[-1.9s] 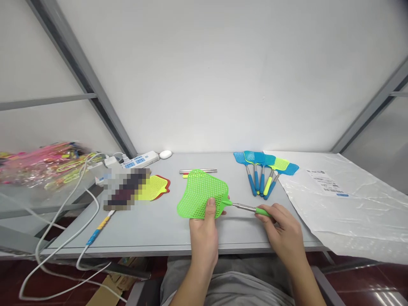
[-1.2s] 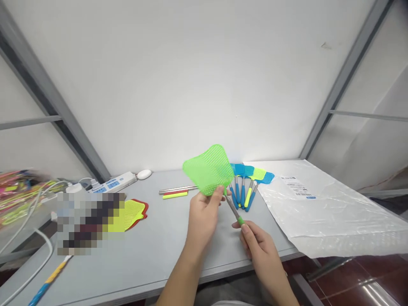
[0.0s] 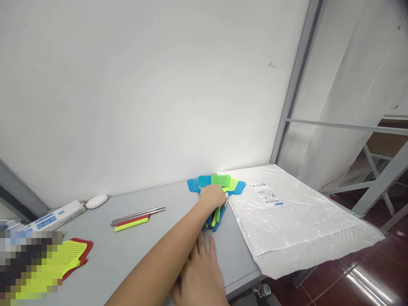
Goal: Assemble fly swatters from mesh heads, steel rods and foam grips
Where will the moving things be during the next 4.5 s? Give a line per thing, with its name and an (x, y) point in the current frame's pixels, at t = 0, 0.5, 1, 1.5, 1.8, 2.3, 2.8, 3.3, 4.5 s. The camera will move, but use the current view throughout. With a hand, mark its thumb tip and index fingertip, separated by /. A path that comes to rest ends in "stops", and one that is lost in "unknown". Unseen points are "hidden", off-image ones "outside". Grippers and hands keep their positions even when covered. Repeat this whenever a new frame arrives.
green fly swatter: (221, 178) (222, 185) (224, 191) stops
yellow foam grip: (131, 224) (131, 224) (131, 224) (131, 224) (131, 224) (131, 224) (131, 224) (133, 242) (121, 263)
telescopic steel rod: (138, 217) (138, 217) (138, 217) (138, 217) (138, 217) (138, 217) (138, 217) (135, 233) (165, 261)
right hand: (175, 275)/(172, 235) (171, 276)/(172, 240) (165, 279)/(178, 243) (167, 280)/(177, 242) (167, 279)/(176, 245) (169, 284)/(179, 249) (173, 281)/(180, 249) (149, 228)/(154, 221) (197, 223)/(194, 226)

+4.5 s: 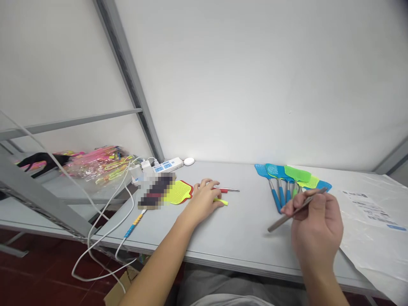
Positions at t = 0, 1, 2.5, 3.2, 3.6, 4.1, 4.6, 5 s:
yellow foam grip: (220, 201) (244, 221) hidden (229, 237) (234, 226) (226, 197) (238, 182) (259, 176)
telescopic steel rod: (296, 211) (287, 211) (232, 197) (236, 200) (242, 202) (247, 175) (249, 164) (271, 159)
left hand: (225, 202)/(221, 202) (248, 223)/(242, 231) (231, 221)/(240, 222) (231, 226)/(235, 235) (233, 227)/(237, 233) (234, 221)/(229, 228) (243, 212)/(237, 222) (250, 201)/(255, 219)
right hand: (318, 194)/(309, 196) (319, 191)/(304, 212) (228, 194)/(230, 211) (231, 197)/(230, 212) (236, 200)/(233, 216) (259, 174)/(252, 190) (238, 184)/(232, 196) (257, 181)/(252, 196)

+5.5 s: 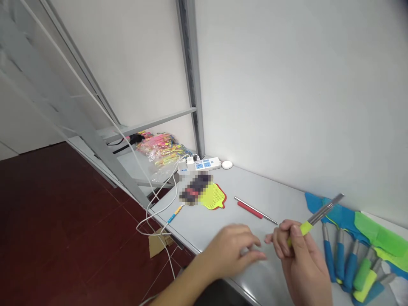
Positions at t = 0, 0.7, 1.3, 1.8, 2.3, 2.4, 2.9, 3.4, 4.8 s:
yellow mesh swatter head: (212, 196) (214, 193) (251, 225) (251, 231) (252, 232) (250, 235) (247, 226) (246, 221) (261, 164)
yellow foam grip: (299, 234) (265, 246) (312, 272) (314, 276) (322, 281) (316, 280) (299, 278) (301, 276) (282, 212)
telescopic steel rod: (324, 210) (248, 225) (291, 238) (289, 249) (294, 254) (291, 256) (276, 255) (280, 254) (276, 195)
left hand: (264, 255)/(259, 250) (219, 203)/(225, 203) (260, 239)/(270, 242) (272, 233)/(276, 233) (267, 228)/(267, 222) (250, 222)/(250, 215) (248, 233)/(247, 217) (231, 214)/(226, 204) (274, 178)/(284, 188)
right hand: (292, 228)/(280, 229) (261, 247)/(258, 240) (303, 266)/(299, 257) (309, 275)/(301, 265) (320, 283)/(310, 271) (315, 284)/(307, 274) (298, 280)/(292, 272) (301, 279)/(294, 269) (280, 207)/(272, 213)

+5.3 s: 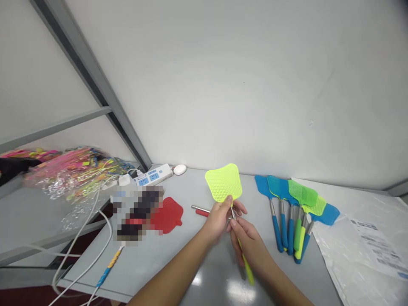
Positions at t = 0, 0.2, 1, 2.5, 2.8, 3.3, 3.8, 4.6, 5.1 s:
yellow mesh swatter head: (224, 184) (232, 188) (224, 185) (187, 147) (165, 116) (159, 127) (137, 136) (99, 122) hidden
yellow foam grip: (247, 267) (251, 273) (256, 269) (263, 275) (273, 282) hidden hidden hidden hidden
telescopic steel rod: (234, 217) (243, 234) (241, 227) (221, 200) (215, 190) (226, 193) (215, 197) (219, 195) (209, 185)
left hand: (232, 195)/(244, 210) (239, 200)/(246, 223) (234, 197)/(243, 210) (212, 181)/(220, 197) (190, 149)/(201, 167) (213, 173)/(226, 186) (196, 178)/(211, 192) (163, 160)/(183, 175) (232, 196)/(251, 208)
right hand: (232, 218)/(231, 233) (235, 214)/(235, 234) (235, 213)/(235, 230) (231, 221)/(239, 242) (235, 226)/(245, 247) (270, 239)/(285, 259) (284, 253)/(296, 271) (344, 275)/(356, 288) (316, 255)/(320, 265)

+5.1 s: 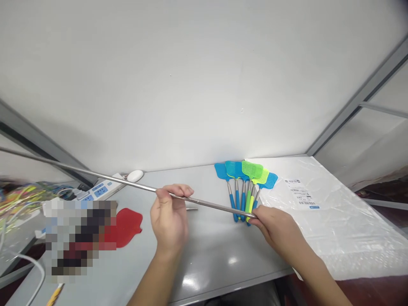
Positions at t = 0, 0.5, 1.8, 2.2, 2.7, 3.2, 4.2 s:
yellow mesh swatter head: hidden hidden outside (9, 132) (46, 157) (81, 160) (150, 192)
yellow foam grip: hidden (254, 216) (237, 229) (241, 229) (251, 227) (235, 228) (226, 239)
telescopic steel rod: (143, 187) (136, 190) (141, 175) (156, 192) (172, 198) (175, 201) (196, 222)
left hand: (161, 192)/(184, 197) (168, 195)/(188, 199) (199, 203)/(212, 210) (163, 194)/(179, 195) (175, 196)/(193, 202) (158, 198)/(178, 191) (159, 201)/(172, 195)
right hand: (251, 218)/(257, 224) (250, 217)/(252, 221) (228, 230)/(236, 241) (234, 233)/(236, 237) (241, 230)/(242, 228) (225, 231)/(229, 237) (217, 242)/(221, 251)

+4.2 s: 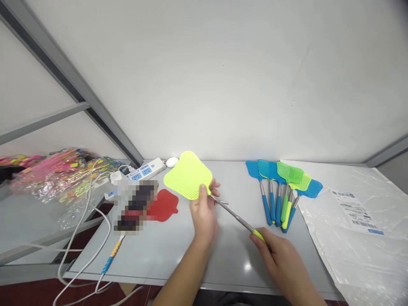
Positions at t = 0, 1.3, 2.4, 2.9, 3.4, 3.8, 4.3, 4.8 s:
yellow mesh swatter head: (189, 177) (246, 160) (270, 166) (270, 170) stops
yellow foam grip: (260, 237) (257, 216) (273, 209) (275, 206) stops
telescopic steel rod: (232, 213) (253, 191) (272, 185) stops
telescopic steel rod: (218, 201) (218, 201) (218, 201) (218, 201) (218, 201) (207, 203) (232, 203) (243, 217)
red foam grip: (202, 199) (202, 199) (202, 199) (202, 199) (202, 199) (203, 210) (202, 220) (202, 220)
left hand: (202, 186)/(212, 183) (260, 196)/(263, 209) (281, 182)/(273, 190) (246, 195)/(244, 199) (202, 206)/(206, 203) (205, 210)/(204, 210) (201, 222)/(204, 223) (199, 222)/(207, 220)
right hand: (253, 238)/(255, 248) (257, 218)/(248, 210) (293, 223)/(291, 217) (294, 229)/(289, 223) (236, 218)/(234, 215) (220, 205)/(219, 207) (254, 206)/(251, 213) (267, 204)/(264, 216)

